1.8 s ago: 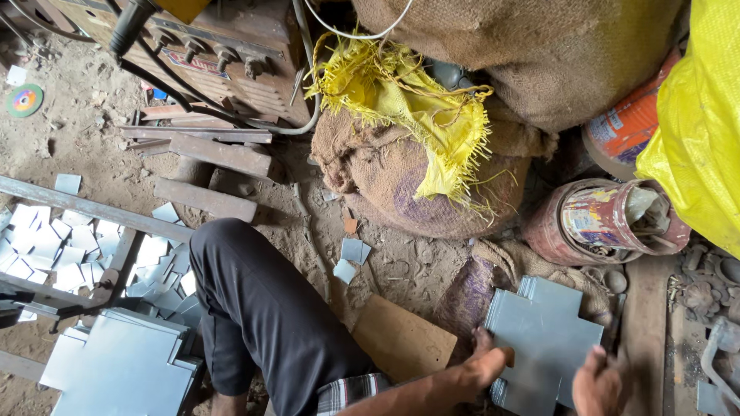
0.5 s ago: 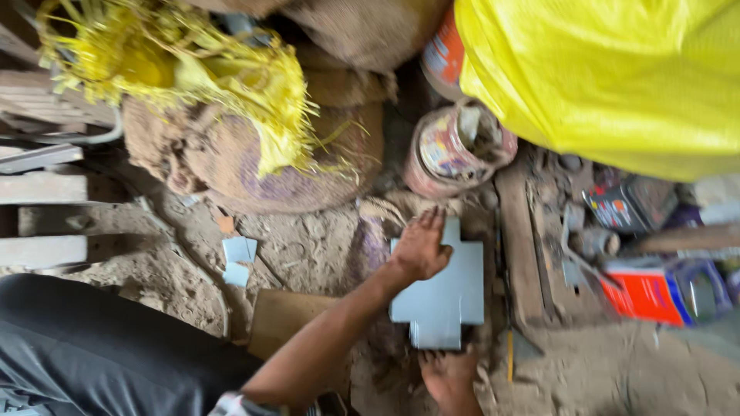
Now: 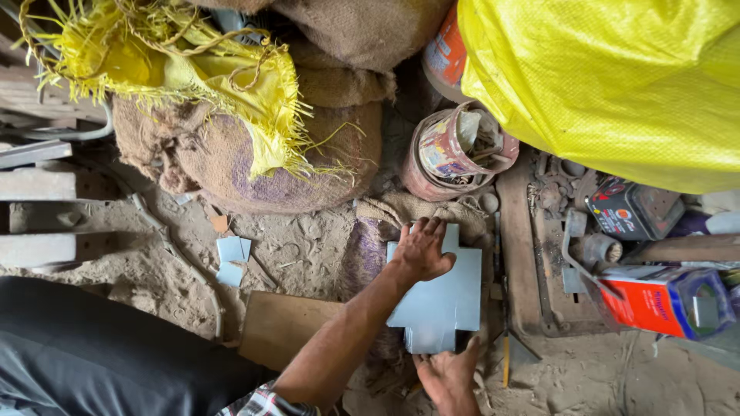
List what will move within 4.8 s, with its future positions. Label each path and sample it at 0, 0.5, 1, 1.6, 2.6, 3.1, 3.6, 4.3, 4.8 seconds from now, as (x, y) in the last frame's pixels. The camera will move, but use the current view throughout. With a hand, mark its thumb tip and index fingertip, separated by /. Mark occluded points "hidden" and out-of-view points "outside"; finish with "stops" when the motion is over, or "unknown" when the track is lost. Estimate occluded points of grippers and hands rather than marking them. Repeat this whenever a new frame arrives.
stack of cross-shaped metal sheets: (436, 289) (428, 299) (424, 300) (427, 301) (429, 296) (426, 300) hidden hidden hidden
left hand: (452, 257)/(441, 218) (392, 302)/(362, 271) (400, 325)/(385, 295) (402, 328)/(384, 299) (403, 335)/(395, 302) (400, 326)/(392, 297) outside/(66, 359) outside outside
right hand: (480, 337)/(436, 330) (442, 315)/(483, 302) (402, 239)/(452, 215) (407, 239)/(472, 214) (434, 272)/(464, 246) (434, 273)/(468, 249) unknown

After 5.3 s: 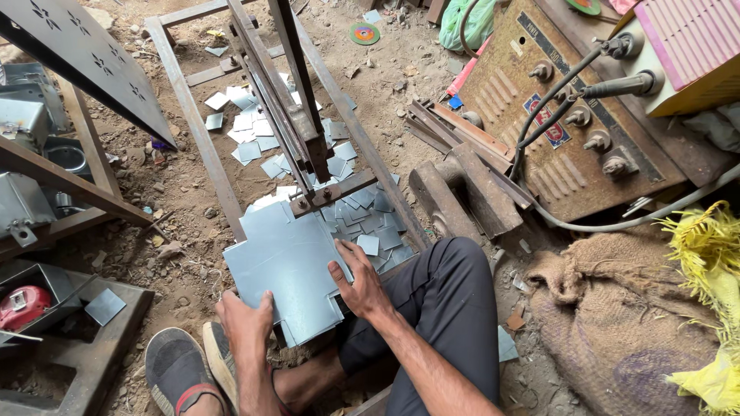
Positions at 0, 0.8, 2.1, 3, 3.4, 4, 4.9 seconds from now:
stack of cross-shaped metal sheets: (286, 272) (285, 272) (280, 280) (236, 264) (260, 274) (334, 247) outside
left hand: (270, 294)/(236, 295) (247, 284)/(224, 293) (235, 291)/(238, 297) (206, 283)/(205, 270) (244, 284)/(231, 280) (282, 264)/(268, 250) outside
right hand: (330, 266)/(338, 242) (319, 287)/(323, 247) (341, 260)/(347, 238) (314, 236)/(315, 231) (317, 256)/(310, 234) (365, 255)/(371, 239) outside

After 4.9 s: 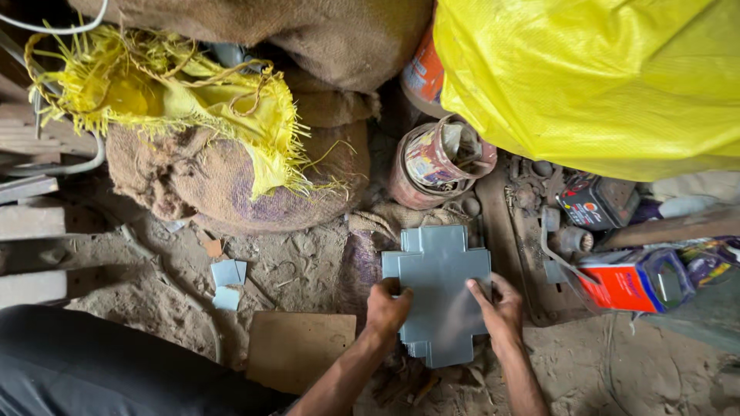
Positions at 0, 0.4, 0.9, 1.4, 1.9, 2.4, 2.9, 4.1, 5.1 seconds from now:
left hand: (409, 293)/(398, 282) (415, 294)/(378, 287) (417, 300)/(386, 286) (414, 309)/(381, 285) (411, 310)/(380, 288) (416, 304)/(380, 280) (438, 250)/(429, 222) outside outside
right hand: (467, 282)/(482, 271) (460, 279)/(483, 268) (439, 251)/(486, 234) (402, 238)/(467, 214) (476, 249)/(495, 242) (487, 292)/(485, 291) (474, 331)/(447, 317) outside outside

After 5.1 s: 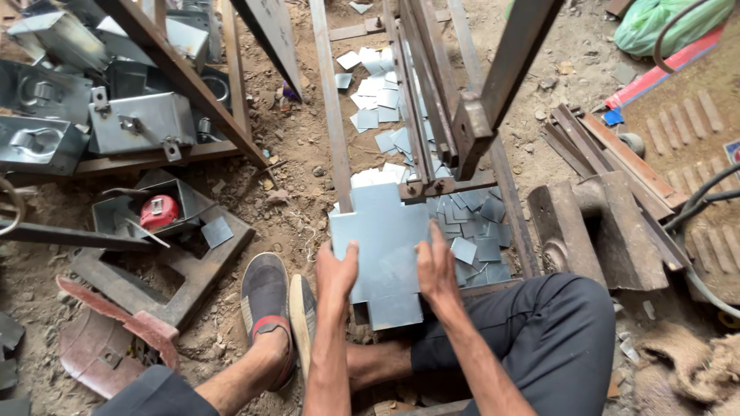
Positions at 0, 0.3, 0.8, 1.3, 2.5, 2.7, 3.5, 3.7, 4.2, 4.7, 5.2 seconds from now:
stack of cross-shaped metal sheets: (383, 253) (370, 254) (364, 253) (361, 262) outside outside outside outside outside outside outside
left hand: (353, 241)/(342, 239) (329, 238)/(316, 242) (325, 231)/(312, 242) (298, 236)/(288, 252) outside outside outside outside outside outside outside
right hand: (418, 243)/(435, 223) (396, 248)/(420, 219) (398, 244)/(408, 218) (404, 225)/(393, 231) outside outside outside outside outside outside outside

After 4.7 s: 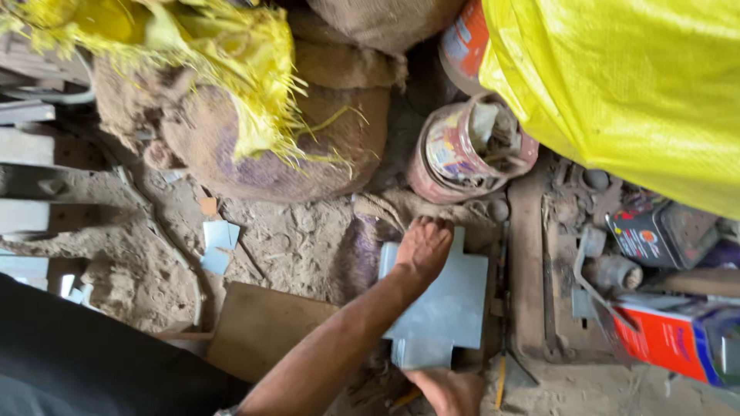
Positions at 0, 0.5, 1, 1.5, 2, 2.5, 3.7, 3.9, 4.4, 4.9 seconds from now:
stack of cross-shaped metal sheets: (434, 298) (417, 297) stops
stack of cross-shaped metal sheets: hidden outside outside outside outside outside outside outside (216, 338) (278, 328)
left hand: (437, 241)/(440, 228) (270, 336)/(298, 318) outside outside outside outside outside outside (153, 330)/(159, 340) (215, 313)/(222, 307)
right hand: (459, 330)/(432, 310) (290, 291)/(280, 272) outside outside outside outside outside (118, 387)/(144, 331) (267, 305)/(303, 271) (337, 305)/(363, 276)

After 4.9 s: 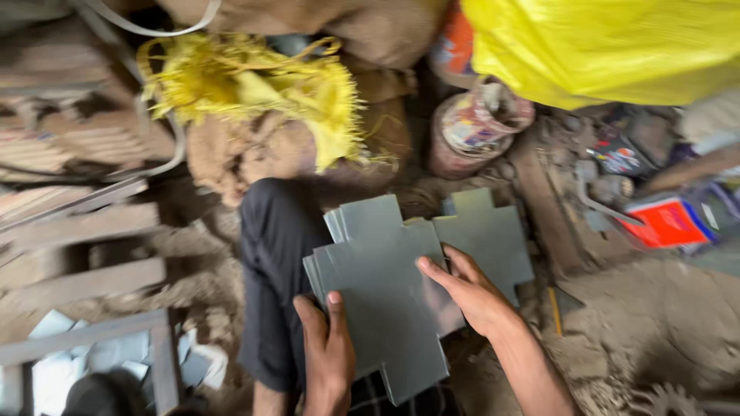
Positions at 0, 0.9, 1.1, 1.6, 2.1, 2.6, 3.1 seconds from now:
stack of cross-shaped metal sheets: (384, 298) (497, 241) (488, 242) (479, 244) (482, 247) (481, 262) (484, 264)
left hand: (332, 299)/(328, 301) (474, 260)/(429, 239) (469, 260)/(436, 248) (461, 258)/(430, 246) (455, 265)/(460, 261) (459, 277)/(426, 262) (461, 278)/(428, 263)
right hand: (425, 266)/(429, 248) (533, 245)/(579, 214) (528, 247)/(560, 215) (524, 205)/(522, 214) (450, 201)/(500, 167) (442, 219)/(489, 178) (444, 216)/(500, 174)

